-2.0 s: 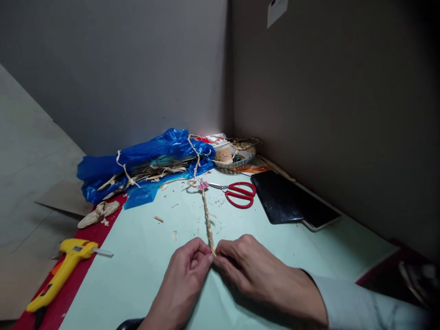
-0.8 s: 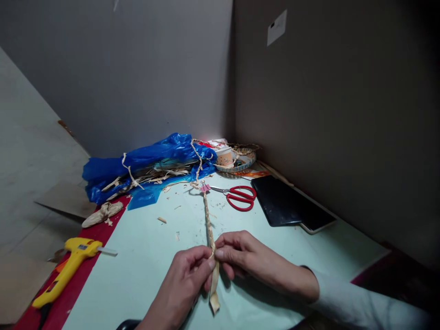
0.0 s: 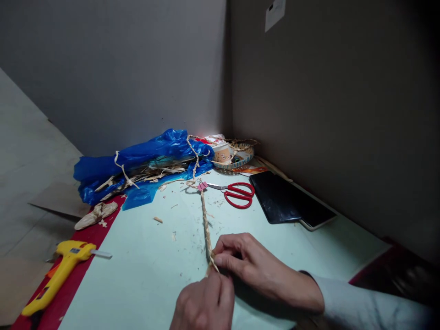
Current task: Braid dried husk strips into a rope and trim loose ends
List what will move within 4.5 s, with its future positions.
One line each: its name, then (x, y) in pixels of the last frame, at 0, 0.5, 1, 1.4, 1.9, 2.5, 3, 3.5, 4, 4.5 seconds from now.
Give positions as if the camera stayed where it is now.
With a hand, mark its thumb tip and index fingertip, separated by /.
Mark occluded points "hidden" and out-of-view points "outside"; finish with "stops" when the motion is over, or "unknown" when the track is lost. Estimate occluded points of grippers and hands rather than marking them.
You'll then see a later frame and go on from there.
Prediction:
right hand: (216, 260)/(217, 270) (213, 259)/(217, 263) (223, 267)/(230, 280) (223, 282)/(222, 299) (213, 258)/(213, 274) (216, 264)/(234, 281) (217, 262)/(223, 290) (220, 270)/(221, 289) (227, 279)/(232, 294) (225, 305)/(215, 305)

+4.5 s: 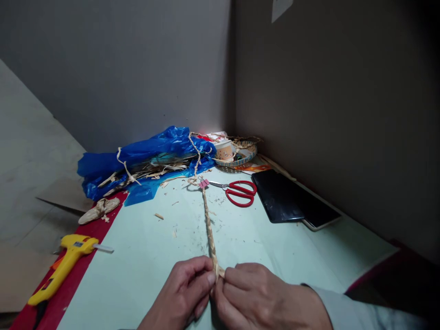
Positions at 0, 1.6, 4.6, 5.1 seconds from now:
braided husk rope: (209, 228) (211, 225) (186, 212) (169, 193)
pink binder clip: (203, 184) (203, 184) (196, 179) (200, 149)
left hand: (223, 271)/(218, 289) (218, 278)/(224, 291) unknown
right hand: (224, 304)/(214, 302) (220, 264)/(227, 282) (196, 177)/(195, 174) (200, 150)/(202, 153)

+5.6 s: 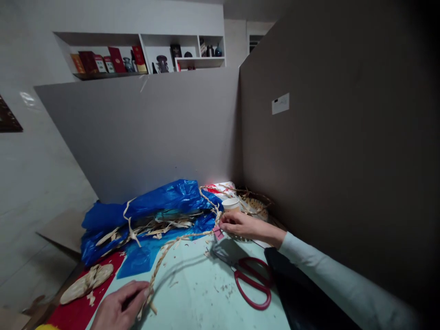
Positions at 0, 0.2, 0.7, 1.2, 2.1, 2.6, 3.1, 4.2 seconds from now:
braided husk rope: (170, 244) (174, 238) (174, 247) (172, 237) (223, 248) (225, 254) (221, 252) (214, 257)
pink binder clip: (218, 234) (219, 229) (217, 239) (211, 245) (207, 280) (208, 289) (207, 290) (202, 309)
left hand: (153, 283)/(156, 285) (158, 275)/(160, 279) (158, 282)/(162, 285) (162, 270)/(166, 275) (198, 280)/(205, 289) (197, 285)/(201, 268) (198, 289)/(203, 270) (204, 292)/(207, 290)
right hand: (219, 228)/(224, 232) (218, 228)/(220, 231) (218, 237)/(224, 247) (217, 239)/(221, 250) (215, 278)/(217, 294) (215, 279)/(217, 302) (216, 284)/(221, 305) (208, 309)/(204, 320)

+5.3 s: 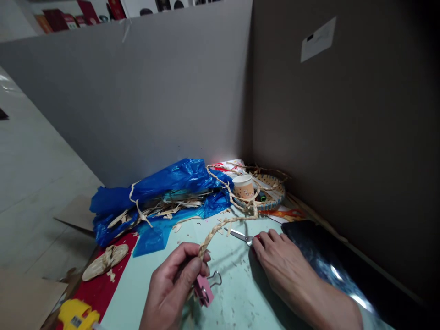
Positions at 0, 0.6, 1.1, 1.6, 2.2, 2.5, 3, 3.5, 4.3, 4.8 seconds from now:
braided husk rope: (220, 225) (213, 223) (216, 227) (206, 221) (208, 225) (207, 228) (214, 232) (216, 236) (216, 229) (217, 232)
pink binder clip: (204, 290) (184, 265) (209, 308) (206, 297) (201, 305) (197, 309) (215, 314) (215, 320) (210, 293) (212, 301)
red-handled scissors: (246, 239) (240, 249) (245, 247) (249, 258) (254, 253) (258, 248) (250, 261) (250, 267) (251, 258) (251, 263)
left hand: (206, 252)/(207, 258) (194, 240)/(197, 250) (219, 260)/(224, 268) (213, 255)/(218, 254) (211, 258)/(218, 252) (208, 260)/(216, 249) (222, 272)/(228, 251) (220, 280)/(230, 285) (212, 262)/(211, 255) (216, 267)/(218, 263)
right hand: (268, 250)/(257, 250) (248, 257)/(239, 245) (248, 254)/(237, 239) (259, 271)/(241, 250) (263, 265)/(242, 238) (265, 259)/(245, 234) (258, 272)/(238, 244) (255, 267)/(238, 251) (261, 271)/(241, 249) (258, 268)/(241, 246)

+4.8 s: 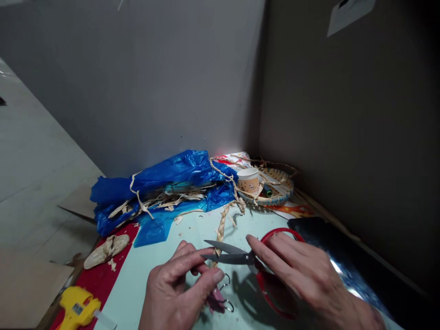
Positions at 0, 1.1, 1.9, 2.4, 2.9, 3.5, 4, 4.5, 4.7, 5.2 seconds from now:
braided husk rope: (221, 227) (245, 244) (248, 250) (252, 252) (254, 249) (228, 239) (213, 232) (218, 236) (216, 238) (228, 237)
pink binder clip: (217, 300) (230, 314) hidden hidden hidden hidden (216, 318) hidden hidden hidden
red-handled scissors: (260, 262) (278, 231) (272, 245) (276, 239) (277, 237) (274, 239) (255, 257) (253, 257) (255, 253) (254, 260)
left hand: (220, 264)/(222, 259) (236, 278)/(237, 273) unknown
right hand: (266, 266)/(248, 243) (259, 225)/(259, 219) (250, 260)/(253, 233) (253, 250)/(257, 225) (254, 248)/(257, 223) (250, 251)/(254, 229) (250, 268)/(245, 245) (260, 270)/(243, 241) (262, 265)/(246, 238) (260, 262)/(244, 244)

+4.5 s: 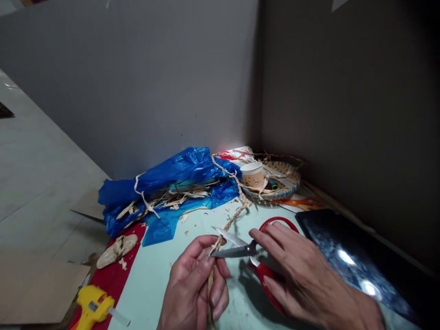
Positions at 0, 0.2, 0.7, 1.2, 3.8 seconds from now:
braided husk rope: (223, 233) (221, 236) (232, 234) (227, 237) (226, 232)
left hand: (220, 247)/(217, 242) (218, 246)/(221, 241) (236, 263)/(234, 260) (229, 254)/(226, 248) (227, 260)/(225, 263)
right hand: (268, 265)/(249, 237) (269, 261)/(251, 234) (267, 258)/(249, 240) (265, 253)/(253, 246) (273, 261)/(253, 244)

